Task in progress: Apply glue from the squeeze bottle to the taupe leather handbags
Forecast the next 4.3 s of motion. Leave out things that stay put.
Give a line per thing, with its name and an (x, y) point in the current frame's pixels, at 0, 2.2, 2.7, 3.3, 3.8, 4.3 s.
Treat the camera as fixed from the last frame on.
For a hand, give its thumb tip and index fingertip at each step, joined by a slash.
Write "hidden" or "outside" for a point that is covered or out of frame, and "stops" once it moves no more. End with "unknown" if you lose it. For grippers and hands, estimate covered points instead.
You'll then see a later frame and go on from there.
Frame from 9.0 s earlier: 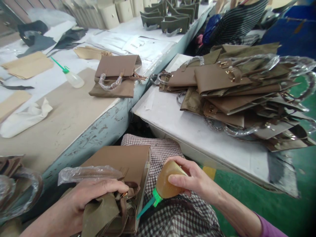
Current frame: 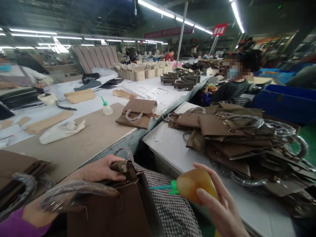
amber glue squeeze bottle with green nozzle: (196, 186) (176, 211) (175, 210) (180, 200) (179, 198) (186, 213)
taupe leather handbag with wrapped handles: (114, 207) (112, 210) (113, 212) (114, 215) (114, 218) (114, 223)
left hand: (126, 180)/(130, 177) (129, 178)/(134, 174) (129, 179)/(134, 176) (132, 180)/(134, 177) (135, 178)/(138, 176) (134, 179)/(137, 176)
right hand: (198, 184)/(196, 166) (180, 227)/(185, 203) (179, 221)/(183, 200) (178, 209)/(182, 181) (175, 208)/(179, 180) (183, 222)/(182, 192)

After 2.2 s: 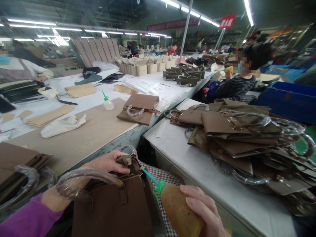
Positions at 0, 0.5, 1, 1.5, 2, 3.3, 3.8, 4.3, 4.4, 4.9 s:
amber glue squeeze bottle with green nozzle: (179, 208) (178, 207) (183, 198) (182, 196) (189, 210) (191, 223) (198, 188) (185, 189) (184, 190) (188, 205)
taupe leather handbag with wrapped handles: (115, 205) (115, 207) (116, 210) (116, 213) (117, 217) stops
left hand: (131, 174)/(136, 170) (131, 175)/(136, 172) (134, 176)/(136, 173) (137, 174)/(140, 172) (136, 174)/(139, 172) (136, 178)/(136, 177) (138, 177)/(141, 174) stops
right hand: (182, 224)/(188, 201) (181, 217)/(187, 198) (181, 207)/(186, 179) (178, 205)/(183, 177) (186, 219)/(186, 190) (187, 232)/(182, 205) (198, 193)/(200, 176) (180, 195)/(187, 173) (178, 197)/(185, 175) (184, 212)/(185, 186)

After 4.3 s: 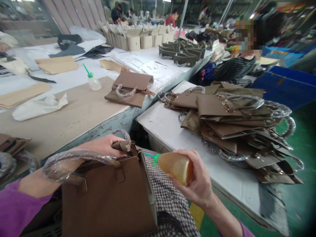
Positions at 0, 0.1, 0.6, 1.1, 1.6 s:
amber glue squeeze bottle with green nozzle: (175, 167) (174, 167) (177, 180) (180, 191) (178, 194)
left hand: (129, 157)/(132, 156) (129, 157)/(132, 156) (128, 158)/(130, 156) (128, 157)/(131, 155) (126, 158)/(125, 158)
right hand: (169, 172)/(178, 152) (168, 174)/(177, 154) (173, 186)/(175, 164) (176, 200)/(175, 176) (175, 200)/(173, 179)

